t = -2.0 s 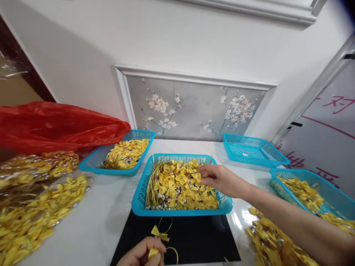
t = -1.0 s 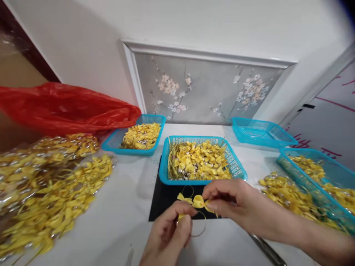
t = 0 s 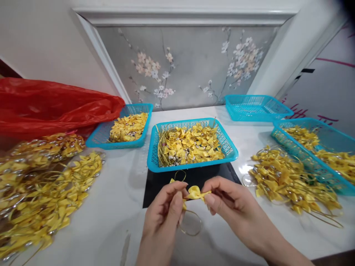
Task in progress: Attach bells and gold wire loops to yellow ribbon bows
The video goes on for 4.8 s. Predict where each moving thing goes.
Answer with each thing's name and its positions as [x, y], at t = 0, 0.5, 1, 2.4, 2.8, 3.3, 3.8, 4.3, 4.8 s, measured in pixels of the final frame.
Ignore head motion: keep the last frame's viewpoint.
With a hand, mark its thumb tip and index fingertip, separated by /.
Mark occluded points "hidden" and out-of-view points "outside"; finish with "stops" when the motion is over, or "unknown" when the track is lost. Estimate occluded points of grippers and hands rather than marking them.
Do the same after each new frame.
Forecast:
yellow bow with bell and gold loop: [184, 208] [178, 207] [177, 206] [186, 158] hidden hidden hidden hidden hidden
yellow ribbon bow: [196, 194] [198, 199] [199, 198] [218, 185] [218, 184] [211, 186] [208, 185] [209, 187] [209, 197]
left hand: [181, 192]/[185, 187] [193, 197]/[195, 193] [193, 195]/[192, 201] [184, 156]/[191, 152] [205, 174]/[209, 173] [206, 188]/[207, 189] [200, 187]/[200, 174] [202, 184]/[202, 185] [197, 187]/[203, 176]
right hand: [203, 194]/[203, 202] [204, 198]/[199, 201] [207, 194]/[202, 199] [229, 178]/[223, 180] [228, 177]/[221, 182] [219, 184]/[215, 180] [219, 189]/[214, 175] [217, 188]/[217, 191] [216, 193]/[217, 203]

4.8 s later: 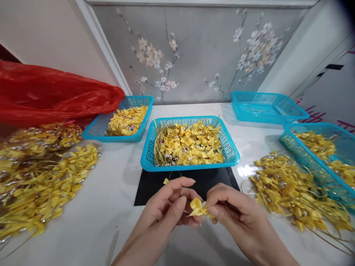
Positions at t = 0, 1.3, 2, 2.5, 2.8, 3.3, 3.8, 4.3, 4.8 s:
yellow ribbon bow: [200, 209] [193, 206] [197, 211] [203, 206] [197, 207] [197, 209] [198, 212] [197, 200] [197, 199]
left hand: [188, 197]/[196, 184] [186, 198]/[185, 210] [192, 201]/[191, 214] [197, 205]/[201, 204] [195, 204]/[201, 208] [198, 205]/[190, 224] [197, 204]/[191, 225] [181, 190]/[187, 198] [192, 203]/[191, 211]
right hand: [209, 204]/[209, 216] [210, 203]/[205, 211] [203, 214]/[204, 231] [211, 206]/[211, 224] [206, 206]/[203, 226] [208, 209]/[204, 227] [211, 205]/[205, 213] [204, 201]/[201, 210] [207, 207]/[201, 196]

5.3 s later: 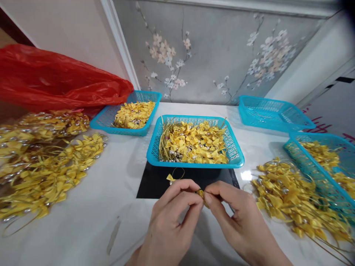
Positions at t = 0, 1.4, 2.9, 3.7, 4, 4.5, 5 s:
yellow ribbon bow: [201, 196] [206, 202] [206, 207] [204, 197] [203, 205] [204, 208] [197, 206]
left hand: [197, 200]/[204, 209] [206, 197]/[201, 193] [210, 212]/[206, 206] [204, 202]/[204, 200] [204, 202]/[204, 206] [200, 201]/[199, 216] [207, 212]/[203, 211]
right hand: [206, 196]/[204, 208] [208, 189]/[203, 195] [220, 203]/[221, 216] [215, 200]/[208, 195] [206, 202]/[204, 219] [210, 197]/[209, 219] [205, 202]/[208, 226]

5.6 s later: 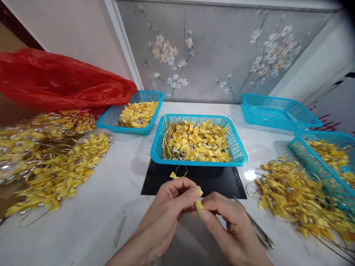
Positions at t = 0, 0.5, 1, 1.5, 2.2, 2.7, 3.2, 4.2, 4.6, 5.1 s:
left hand: [204, 189]/[199, 199] [191, 182]/[202, 192] [199, 196]/[198, 207] [201, 202]/[199, 219] [200, 196]/[199, 200] [208, 207]/[209, 210] [204, 209]/[203, 212] [198, 199]/[198, 211] [193, 202]/[195, 208] [192, 204]/[197, 215]
right hand: [201, 211]/[198, 223] [208, 195]/[212, 214] [213, 194]/[208, 195] [206, 191]/[209, 205] [209, 187]/[202, 194] [203, 190]/[205, 206] [207, 194]/[213, 210] [207, 188]/[207, 199] [209, 191]/[203, 189] [199, 189]/[200, 205]

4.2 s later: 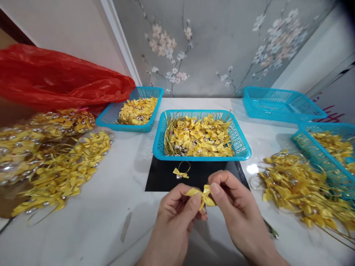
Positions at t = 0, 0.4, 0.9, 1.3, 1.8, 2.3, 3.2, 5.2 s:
yellow ribbon bow: [202, 197] [199, 196] [201, 197] [196, 191] [199, 191] [198, 190] [192, 190] [215, 122]
left hand: [202, 193]/[203, 206] [197, 197]/[200, 202] [196, 199]/[202, 210] [198, 191]/[198, 193] [197, 187]/[200, 199] [185, 183]/[192, 185] [175, 172]/[190, 183] unknown
right hand: [211, 183]/[211, 193] [213, 186]/[207, 184] [203, 184]/[204, 200] [203, 184]/[201, 197] [201, 174]/[202, 187] [202, 181]/[206, 196] [199, 184]/[203, 201] [220, 130]/[218, 134]

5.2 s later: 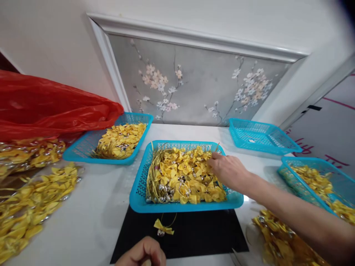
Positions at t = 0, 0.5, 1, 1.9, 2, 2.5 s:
yellow ribbon bow: hidden hidden [222, 171] outside outside outside
right hand: [215, 166]/[213, 171] [227, 165]/[224, 170] [228, 170]/[216, 165] outside outside outside

